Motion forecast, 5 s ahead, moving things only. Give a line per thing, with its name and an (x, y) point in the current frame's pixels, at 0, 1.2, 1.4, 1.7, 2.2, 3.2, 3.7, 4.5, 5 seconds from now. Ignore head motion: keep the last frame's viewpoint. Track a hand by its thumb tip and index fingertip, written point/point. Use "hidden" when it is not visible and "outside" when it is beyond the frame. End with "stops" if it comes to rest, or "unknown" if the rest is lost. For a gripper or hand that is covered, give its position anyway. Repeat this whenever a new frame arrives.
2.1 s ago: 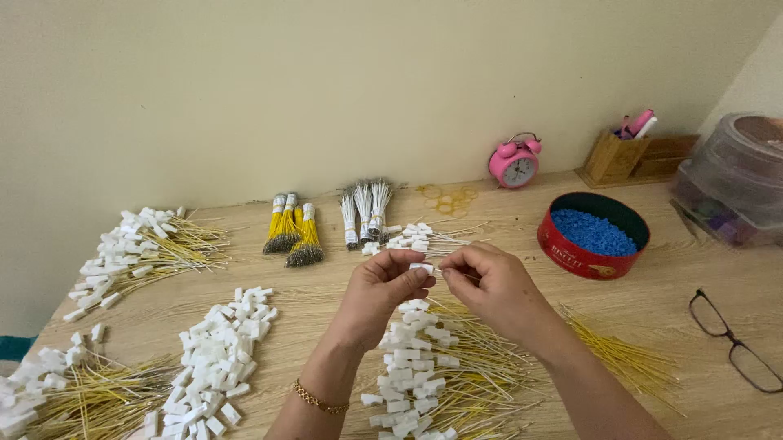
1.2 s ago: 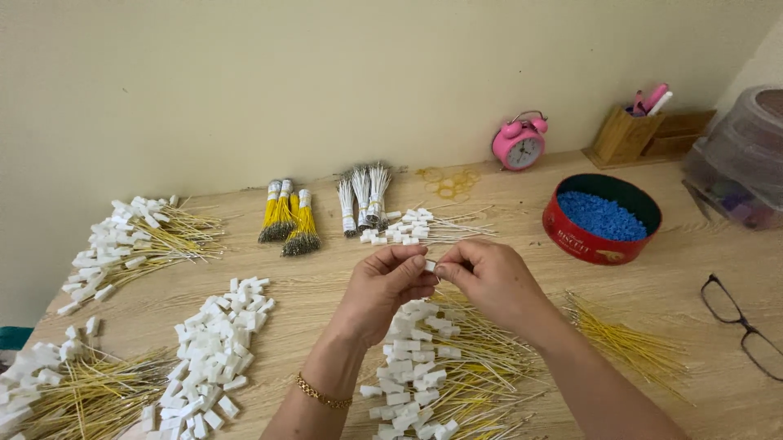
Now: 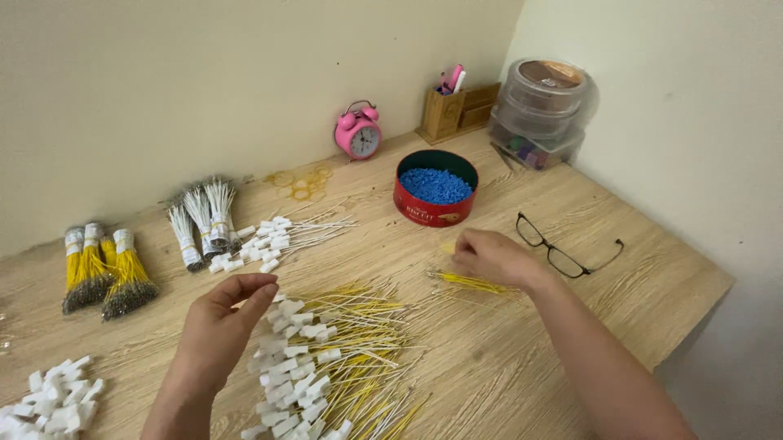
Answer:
small bunch of yellow wires: (450, 248) (310, 242) (287, 245) (274, 256) (256, 283) (265, 282) (268, 278) (273, 271) (252, 291)
white connector with wire: hidden hidden (259, 267) (250, 263) (252, 279) (276, 286) (260, 304) (260, 304) hidden
white connector with wire: hidden hidden hidden hidden hidden hidden (261, 260) (238, 273) (245, 287)
left hand: (270, 290)/(274, 285) (266, 274)/(249, 272) (263, 273)/(251, 271) (247, 269)/(251, 259) (237, 280)/(246, 263) (264, 288)/(270, 282) (265, 267)/(258, 257) (249, 284)/(249, 272) (244, 289)/(249, 275)
right hand: (455, 258)/(464, 257) (317, 249)/(322, 249) (301, 253)/(305, 257) (284, 261)/(288, 262) (278, 280)/(285, 272) (284, 285)/(301, 285) (299, 307)/(309, 312) (284, 275)/(286, 273) (282, 283)/(288, 270)

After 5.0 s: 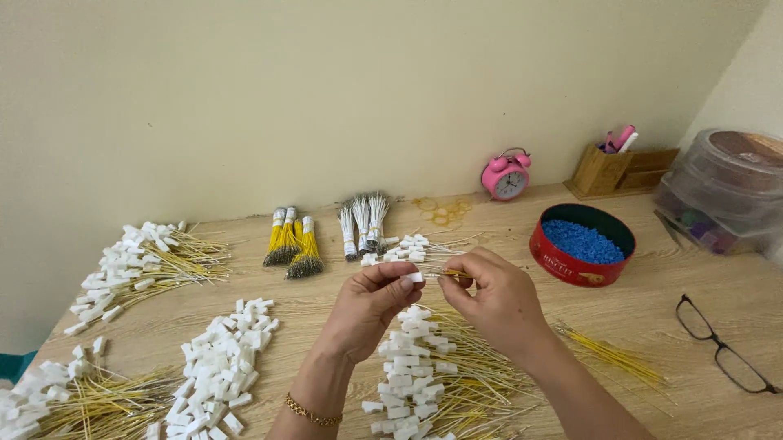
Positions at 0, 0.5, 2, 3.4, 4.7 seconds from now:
small bunch of yellow wires: (458, 275) (451, 275) (440, 276) (458, 287) (452, 291)
white connector with wire: (415, 277) (420, 281) (401, 299) hidden hidden
white connector with wire: hidden hidden (393, 263) (420, 286) (426, 292)
left hand: (405, 280)/(410, 270) (409, 283)/(416, 272) (392, 267)/(390, 260) (419, 286)/(425, 290) (416, 286)/(426, 285)
right hand: (443, 283)/(449, 273) (439, 284)/(444, 283) (444, 281)/(446, 285) (440, 291)/(441, 289) (440, 299)/(441, 294)

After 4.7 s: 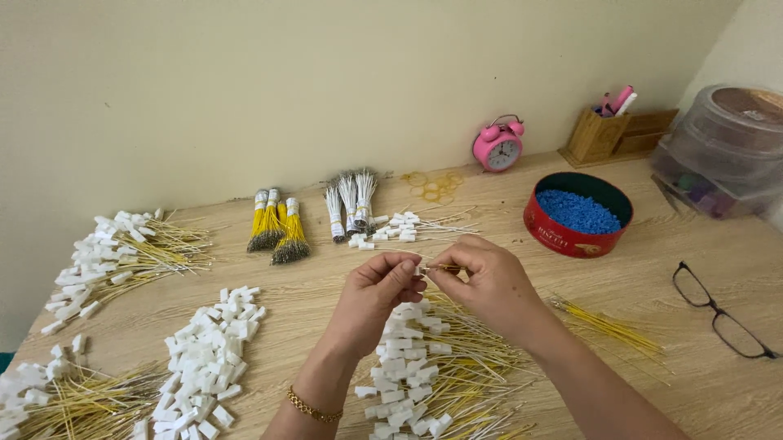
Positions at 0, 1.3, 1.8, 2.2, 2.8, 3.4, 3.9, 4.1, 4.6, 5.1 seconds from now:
white connector with wire: (418, 270) (392, 285) (392, 285) hidden hidden hidden hidden hidden hidden hidden
white connector with wire: hidden (360, 247) (371, 258) (408, 269) (402, 263) (412, 272) (415, 281) (415, 285) (392, 286) (392, 286)
left hand: (408, 264)/(419, 263) (361, 256)/(363, 244) (379, 263)/(378, 254) (408, 269)/(413, 265) (400, 267)/(405, 252) (405, 275)/(416, 264) (410, 283)/(420, 273) (412, 287)/(421, 280) (358, 254)/(354, 242) (370, 263)/(369, 249)
right hand: (433, 276)/(434, 271) (431, 274)/(438, 279) (434, 271)/(435, 269) (430, 279)/(433, 274) (435, 268)/(438, 262) (431, 277)/(434, 270) (433, 283)/(437, 278) (431, 288)/(437, 284) (435, 297)/(431, 293) (432, 276)/(432, 273)

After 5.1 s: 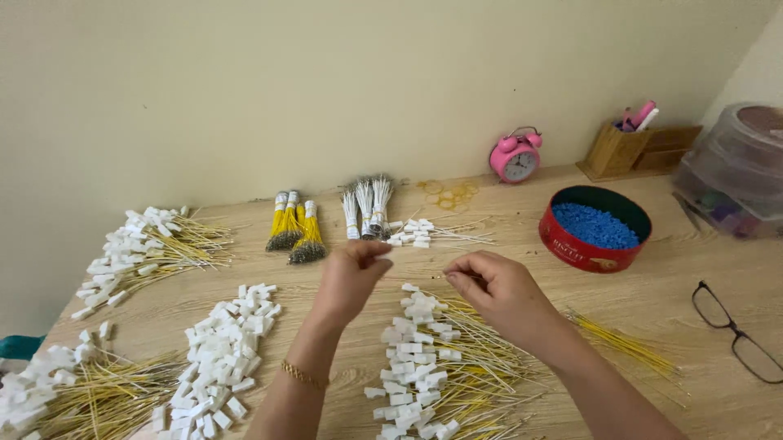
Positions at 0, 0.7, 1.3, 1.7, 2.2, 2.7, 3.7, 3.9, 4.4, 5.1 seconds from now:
white connector with wire: (383, 254) (423, 266) (431, 274) (436, 282) (405, 289) (405, 289) hidden hidden hidden hidden
white connector with wire: hidden (380, 248) (380, 248) (380, 248) (375, 245) (383, 244) (401, 242) (421, 249) (425, 257) (434, 263)
bunch of yellow wires: (624, 345) (624, 345) (624, 345) (624, 345) (624, 345) (600, 326) (589, 273) (527, 249) (466, 251) (472, 256)
left hand: (388, 264)/(387, 251) (419, 270)/(425, 259) (419, 273)/(428, 261) (428, 280)/(435, 273) (377, 248)/(379, 239) (370, 248)/(366, 237) (400, 252)/(404, 240) (416, 254)/(420, 243) (425, 260)/(428, 250) (420, 251)/(430, 255)
right hand: (450, 279)/(449, 276) (453, 273)/(455, 270) (447, 281)/(446, 274) (452, 283)/(458, 281) (457, 316)/(457, 318) (597, 342)/(605, 311) (588, 288)/(571, 290) (519, 262)/(515, 270) (449, 261)/(452, 261) (458, 267)/(466, 255)

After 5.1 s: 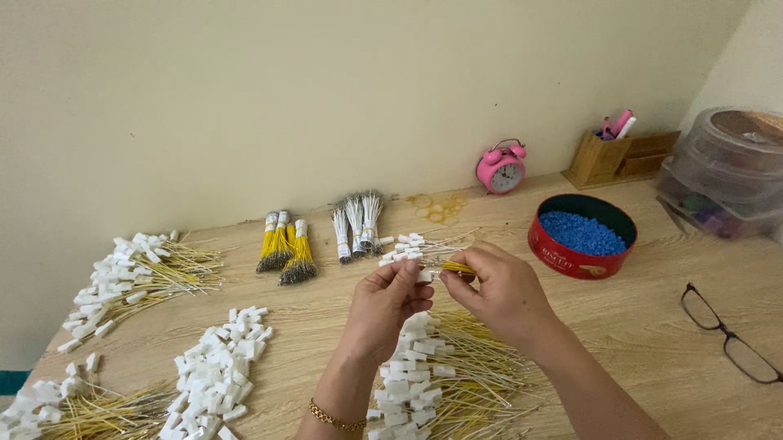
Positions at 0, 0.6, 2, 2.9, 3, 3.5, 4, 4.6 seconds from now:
white connector with wire: (423, 276) (421, 278) (399, 309) hidden hidden hidden hidden hidden
white connector with wire: hidden hidden (385, 268) (423, 280) (423, 281) (421, 280) (423, 282) (427, 287)
left hand: (409, 265)/(420, 269) (405, 263)/(419, 273) (385, 272)/(380, 267) (421, 283)/(424, 284) (419, 282)/(424, 281) (408, 277)/(419, 272) (406, 277)/(418, 273) (413, 281)/(423, 279)
right hand: (446, 279)/(453, 268) (443, 286)/(454, 276) (457, 270)/(461, 262) (437, 283)/(439, 281) (439, 283)/(441, 281) (444, 281)/(448, 276) stops

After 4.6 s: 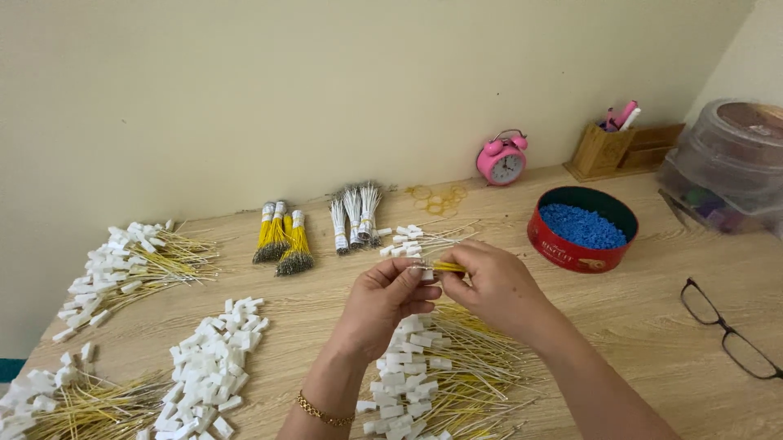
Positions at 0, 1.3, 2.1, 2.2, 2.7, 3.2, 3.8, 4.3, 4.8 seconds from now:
bunch of yellow wires: (448, 266) (467, 238) (460, 260) (461, 260) (451, 265) (443, 266) (512, 216) (485, 235) (464, 249)
white connector with wire: (426, 275) (422, 296) hidden hidden hidden hidden hidden hidden hidden
white connector with wire: hidden (416, 254) (405, 266) (406, 266) (415, 273) (417, 277) (417, 284) stops
white connector with wire: hidden hidden hidden hidden hidden hidden hidden (416, 250) (396, 247)
left hand: (412, 268)/(422, 267) (418, 264)/(405, 262) (404, 271)/(406, 257) (401, 269)/(404, 256) (409, 275)/(413, 263) (412, 280)/(416, 269) (422, 298)/(423, 288) (414, 266)/(413, 254) (399, 256)/(399, 248)
right hand: (444, 279)/(448, 265) (451, 247)/(449, 247) (439, 269)/(441, 267) (439, 268)/(447, 270) (433, 275)/(438, 270) (431, 274)/(446, 280) (497, 221)/(487, 233) (473, 242)/(476, 257) (444, 257)/(444, 256)

